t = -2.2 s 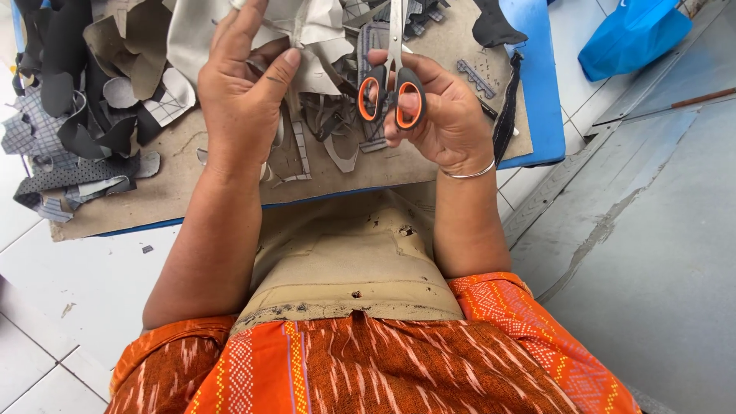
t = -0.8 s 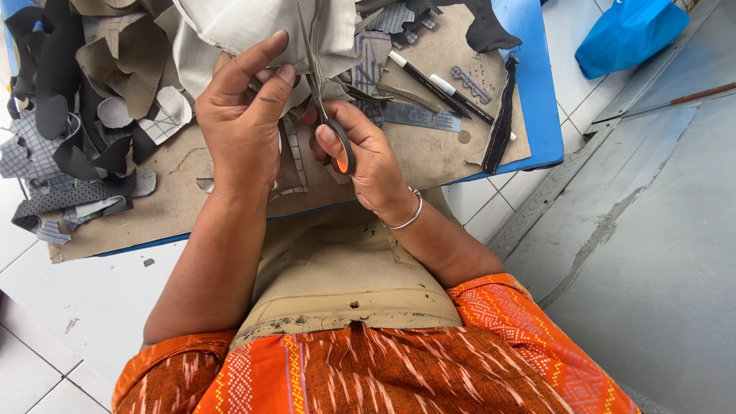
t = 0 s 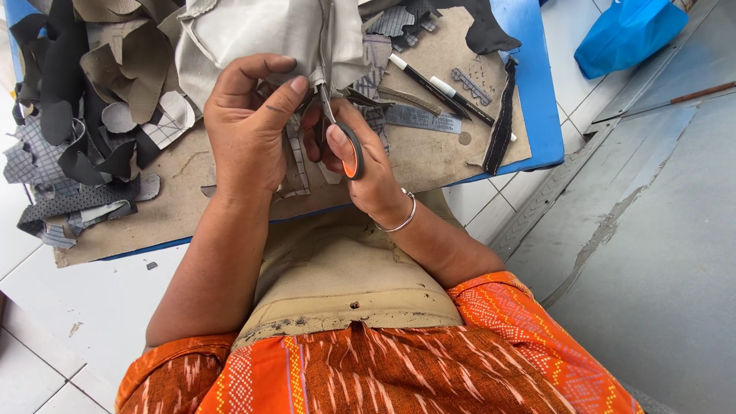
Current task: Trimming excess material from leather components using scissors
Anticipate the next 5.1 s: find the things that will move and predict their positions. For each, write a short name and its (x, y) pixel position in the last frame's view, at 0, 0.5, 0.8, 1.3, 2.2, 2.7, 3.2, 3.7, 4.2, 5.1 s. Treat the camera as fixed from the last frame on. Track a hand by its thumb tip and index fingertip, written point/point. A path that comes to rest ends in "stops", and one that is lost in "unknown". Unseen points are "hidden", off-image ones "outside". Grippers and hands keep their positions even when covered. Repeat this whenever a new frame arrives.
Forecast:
scissors with orange and black handles: (330, 115) (332, 118) (328, 119) (335, 120) (345, 114) (337, 112) (323, 120) (335, 122) (341, 120) (334, 122)
light grey leather piece: (267, 34) (271, 34) (267, 31) (267, 32) (275, 34) (264, 31) (251, 36) (256, 40) (249, 39) (231, 41)
left hand: (302, 81)/(286, 69) (309, 88)/(306, 66) (303, 81)/(294, 62) (315, 89)/(303, 60) (319, 96)/(304, 60) (301, 91)/(288, 48) (292, 74)/(276, 55) (308, 83)/(291, 52) (314, 87)/(297, 55) (309, 85)/(282, 37)
right hand: (328, 129)/(310, 127) (329, 129)/(311, 129) (329, 136)/(310, 129) (335, 127)/(314, 128) (344, 127)/(324, 121) (330, 129)/(315, 114) (325, 141)/(311, 135) (335, 137)/(318, 132) (338, 135)/(321, 126) (324, 143)/(319, 112)

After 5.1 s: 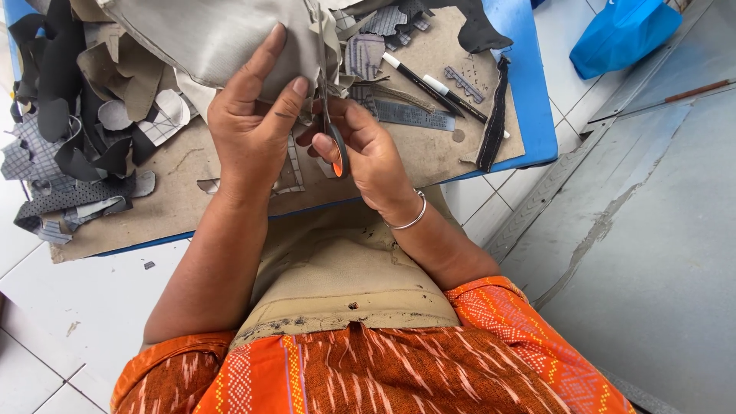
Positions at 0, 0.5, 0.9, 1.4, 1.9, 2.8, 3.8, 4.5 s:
scissors with orange and black handles: (327, 117) (329, 116) (337, 109) (342, 104) (341, 103) (331, 112) (323, 110) (327, 108)
light grey leather piece: (224, 37) (219, 36) (231, 37) (229, 32) (243, 34) (251, 38) (252, 39) (241, 41)
left hand: (302, 81)/(274, 34) (297, 81)/(266, 37) (308, 86)/(280, 40) (305, 88)/(279, 39) (301, 96)/(289, 51) (298, 85)/(295, 70) (300, 83)/(273, 38) (294, 78)/(262, 33)
right hand: (316, 138)/(312, 108) (318, 136)/(313, 106) (333, 124)/(324, 113) (339, 122)/(329, 112) (339, 124)/(328, 110) (332, 129)/(313, 124) (322, 125)/(304, 114) (320, 122)/(312, 107)

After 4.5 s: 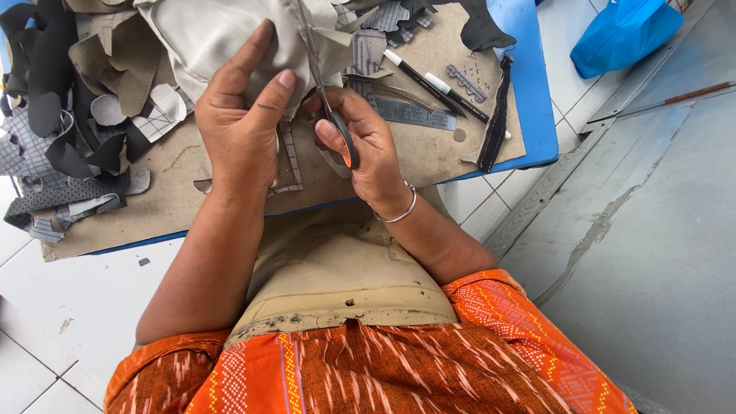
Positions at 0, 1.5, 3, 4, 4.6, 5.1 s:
scissors with orange and black handles: (327, 107) (317, 116) (344, 109) (319, 119) (323, 116) (320, 129)
light grey leather piece: (239, 37) (229, 37) (261, 32) (249, 38) (243, 43) (245, 25)
left hand: (293, 76)/(260, 30) (286, 70)/(262, 44) (318, 93)/(289, 32) (285, 78)/(280, 52) (296, 79)/(275, 43) (302, 80)/(271, 39)
right hand: (319, 122)/(311, 106) (314, 134)/(301, 122) (341, 121)/(324, 111) (315, 134)/(303, 126) (323, 129)/(313, 129) (308, 152)/(301, 104)

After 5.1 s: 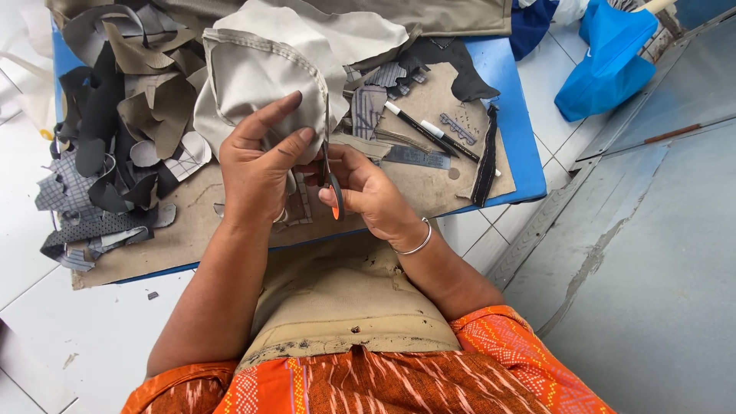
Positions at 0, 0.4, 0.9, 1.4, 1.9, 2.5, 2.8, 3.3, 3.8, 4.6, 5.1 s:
scissors with orange and black handles: (328, 169) (329, 154) (329, 157) (342, 149) (346, 146) (346, 150) (346, 150) (350, 151) (359, 152) (363, 152) (368, 152)
light grey leather piece: (267, 85) (253, 81) (251, 85) (276, 87) (284, 87) (289, 90) (287, 89) (292, 91) (303, 101) (308, 109) (312, 114)
left hand: (313, 128)/(288, 96) (307, 120)/(274, 87) (308, 119)/(266, 82) (318, 130)/(285, 88) (333, 144)/(302, 92) (334, 149)/(304, 95) (329, 148)/(300, 95) (326, 156)/(299, 100) (325, 170)/(310, 109) (326, 182)/(328, 122) (328, 190)/(338, 137)
right hand: (317, 189)/(311, 148) (332, 170)/(318, 155) (331, 173)/(319, 161) (340, 166)/(331, 154) (346, 164)/(334, 153) (342, 170)/(331, 153) (346, 169)/(334, 158) (346, 169)/(338, 159) (360, 169)/(349, 159) (362, 165)/(352, 157) (370, 167)/(361, 157)

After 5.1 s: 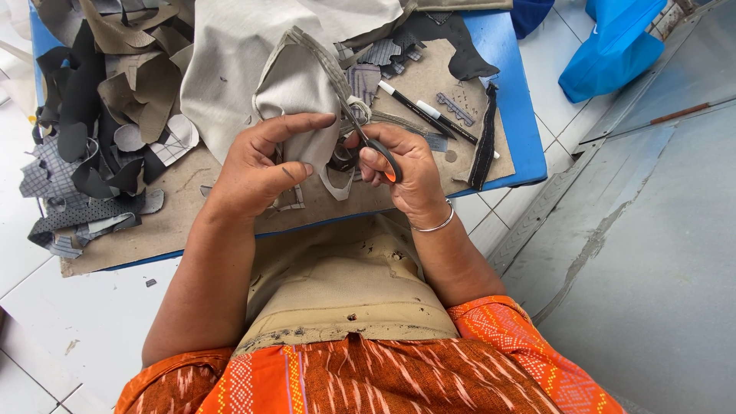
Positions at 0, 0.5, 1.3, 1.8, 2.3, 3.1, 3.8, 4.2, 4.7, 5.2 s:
scissors with orange and black handles: (361, 135) (364, 135) (364, 142) (364, 141) (359, 143) (343, 120) (343, 121) (347, 122) (342, 136) (343, 138)
light grey leather piece: (300, 94) (311, 120) (314, 133) (313, 139) (313, 152) (282, 79) (285, 97) (276, 93) (258, 86) (251, 87)
left hand: (320, 174)/(329, 118) (314, 139)/(303, 104) (319, 148)/(312, 107) (313, 153)/(315, 113) (315, 169)/(324, 131) (219, 116)/(267, 80) (320, 125)/(293, 102) (306, 118)/(272, 88) (296, 119)/(264, 78) (286, 116)/(258, 81)
right hand: (363, 150)/(354, 139) (366, 156)/(362, 139) (359, 158)/(352, 138) (362, 156)/(357, 145) (358, 162)/(350, 144) (332, 130)/(330, 124) (336, 128)/(325, 124) (340, 134)/(332, 126) (339, 155)/(331, 142) (343, 157)/(335, 146)

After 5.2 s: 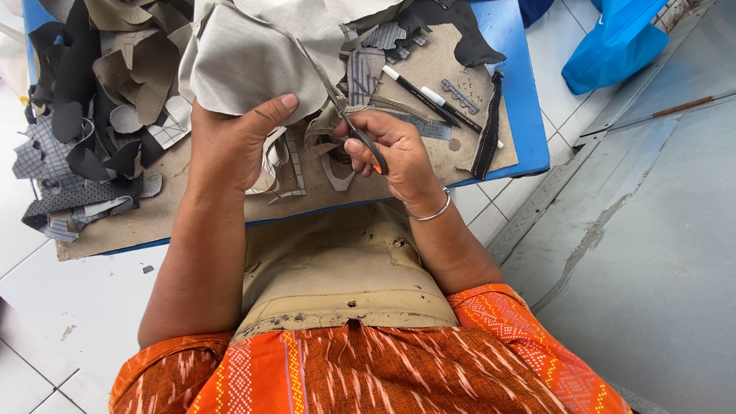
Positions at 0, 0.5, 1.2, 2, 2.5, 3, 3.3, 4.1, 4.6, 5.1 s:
light grey leather piece: (255, 67) (263, 71) (275, 76) (271, 74) (272, 74) (281, 73) (288, 78) (288, 82) (296, 98) (291, 107)
left hand: (292, 98)/(262, 61) (291, 100)/(260, 56) (305, 103)/(281, 76) (274, 74)/(249, 53) (289, 84)/(267, 60) (299, 82)/(277, 63) (309, 94)/(280, 68) (312, 94)/(289, 71) (318, 117)/(300, 51) (311, 101)/(301, 97)
right hand: (349, 143)/(340, 131) (350, 148)/(341, 139) (337, 147)/(331, 140) (335, 150)/(333, 138) (339, 141)/(336, 136) (344, 129)/(351, 132) (345, 130)/(346, 133) (342, 137)/(342, 130) (350, 136)/(344, 134) (343, 142)/(334, 131)

